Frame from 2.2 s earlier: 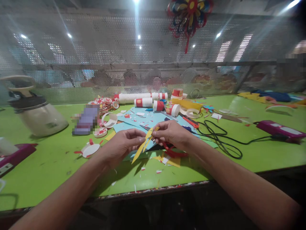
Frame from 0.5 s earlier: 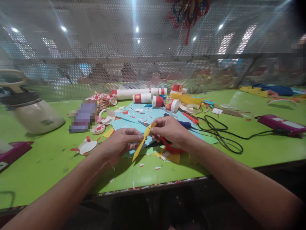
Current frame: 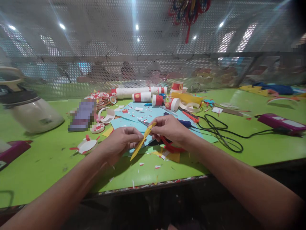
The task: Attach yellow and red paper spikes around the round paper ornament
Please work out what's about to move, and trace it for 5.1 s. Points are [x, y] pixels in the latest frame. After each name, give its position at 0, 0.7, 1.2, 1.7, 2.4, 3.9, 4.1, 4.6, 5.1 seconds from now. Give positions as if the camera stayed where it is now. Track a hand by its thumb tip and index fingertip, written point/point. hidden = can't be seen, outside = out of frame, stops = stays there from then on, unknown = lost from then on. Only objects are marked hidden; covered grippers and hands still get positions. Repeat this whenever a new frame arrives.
short yellow paper spike: [152, 127] [151, 127] [151, 127] [151, 127] [151, 127] [151, 127] [151, 127] [147, 130] [144, 127]
right hand: [151, 132]/[149, 132] [150, 131]/[149, 132] [150, 132]/[149, 132] [150, 131]/[149, 132] [150, 132]/[150, 132] [149, 131]/[149, 132] [149, 131]/[149, 132] [148, 123]/[151, 127] [144, 128]/[146, 135]

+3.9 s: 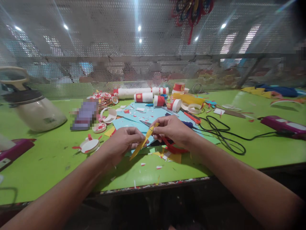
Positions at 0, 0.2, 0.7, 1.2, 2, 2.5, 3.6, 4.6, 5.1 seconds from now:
long yellow paper spike: [141, 144] [141, 144] [140, 141] [138, 139] [142, 141] [143, 139] [144, 143] [146, 143] [147, 144]
short yellow paper spike: [153, 127] [153, 127] [149, 130] [147, 127] [150, 127] stops
right hand: [151, 132]/[151, 132] [151, 131]/[151, 133] [150, 123]/[153, 128] [146, 129]/[148, 135] [147, 130]/[151, 134] [146, 132]/[149, 135] [146, 128]/[152, 136] [146, 130]/[153, 135] [151, 121]/[152, 128]

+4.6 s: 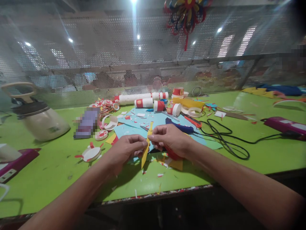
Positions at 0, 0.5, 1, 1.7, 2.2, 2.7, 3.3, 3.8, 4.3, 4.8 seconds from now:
long yellow paper spike: [146, 151] [147, 152] [145, 150] [142, 146] [141, 145] [138, 143] [137, 140] [129, 140] [133, 140] [133, 140]
short yellow paper spike: [150, 133] [149, 133] [151, 131] [154, 133] [154, 134] [153, 137] [153, 137] [156, 132] stops
left hand: [150, 144]/[149, 147] [150, 144]/[148, 147] [151, 145]/[149, 147] [147, 139]/[143, 142] [145, 140]/[143, 138] [143, 138]/[140, 136] [141, 134]/[137, 137] [139, 133]/[136, 132] [128, 122]/[126, 122] [152, 114]/[146, 127]
right hand: [146, 138]/[153, 142] [150, 128]/[152, 135] [150, 132]/[154, 135] [154, 127]/[157, 131] [154, 126]/[156, 131] [151, 129]/[158, 134] [151, 127]/[158, 132] [155, 123]/[161, 127] [154, 124]/[160, 129] [156, 119]/[161, 125]

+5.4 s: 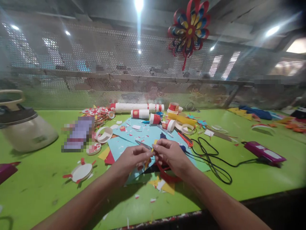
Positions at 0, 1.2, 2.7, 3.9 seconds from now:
left hand: [154, 152]/[151, 159] [154, 157]/[150, 163] [133, 131]/[122, 146] [159, 174]/[156, 182]
right hand: [152, 145]/[156, 150] [153, 146]/[157, 150] [184, 165]/[181, 166] [170, 191]/[170, 197]

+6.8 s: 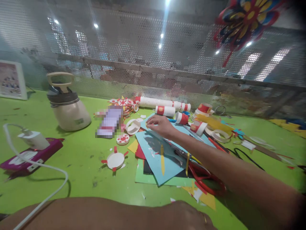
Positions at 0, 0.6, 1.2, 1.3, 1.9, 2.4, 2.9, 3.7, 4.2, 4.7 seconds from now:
long yellow paper spike: [163, 160] [163, 160] [163, 160] [163, 160] [163, 160] [163, 160] [163, 160] [162, 152] [169, 149] [166, 144]
short yellow paper spike: [187, 164] [185, 147] [188, 159] [189, 161] stops
left hand: outside [192, 150]/[195, 167] [203, 169]/[206, 179] [203, 170]/[205, 178] [209, 180]/[205, 190] [208, 181]/[206, 193] [166, 144]/[161, 148] [161, 156]/[158, 159] [172, 154]/[168, 153] [168, 149]/[165, 149]
right hand: [148, 125]/[147, 128] [202, 155]/[198, 159] [210, 176]/[199, 171] [215, 170]/[204, 164] [204, 172]/[205, 178] [203, 171]/[202, 177] [194, 167]/[196, 174] [176, 166]/[174, 170] [202, 156]/[201, 163] [271, 167]/[264, 165]

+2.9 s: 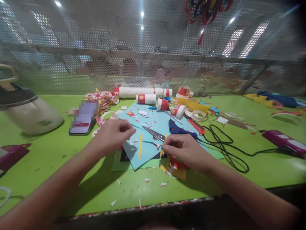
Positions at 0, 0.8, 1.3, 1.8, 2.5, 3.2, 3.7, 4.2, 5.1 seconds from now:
long yellow paper spike: [141, 146] [139, 139] [139, 136] [139, 131] [134, 130] [135, 129] [136, 130] [138, 129] [139, 131]
blue hot glue gun: [181, 131] [181, 131] [181, 131] [181, 131] [177, 130] [192, 111] [168, 125] stops
left hand: [137, 131]/[133, 136] [136, 143]/[135, 146] [141, 139]/[138, 139] [139, 136]/[138, 136] [137, 132]/[139, 133] [137, 131]/[138, 132] [137, 132]/[141, 134] [140, 134]/[141, 135] [138, 133]/[142, 132]
right hand: [163, 148]/[165, 153] [151, 150]/[150, 154] [170, 136]/[171, 143] [233, 136]/[229, 135] [185, 135]/[179, 129] [186, 124]/[183, 122] [170, 138]/[170, 142] [169, 138]/[171, 143] [170, 142]/[172, 144]

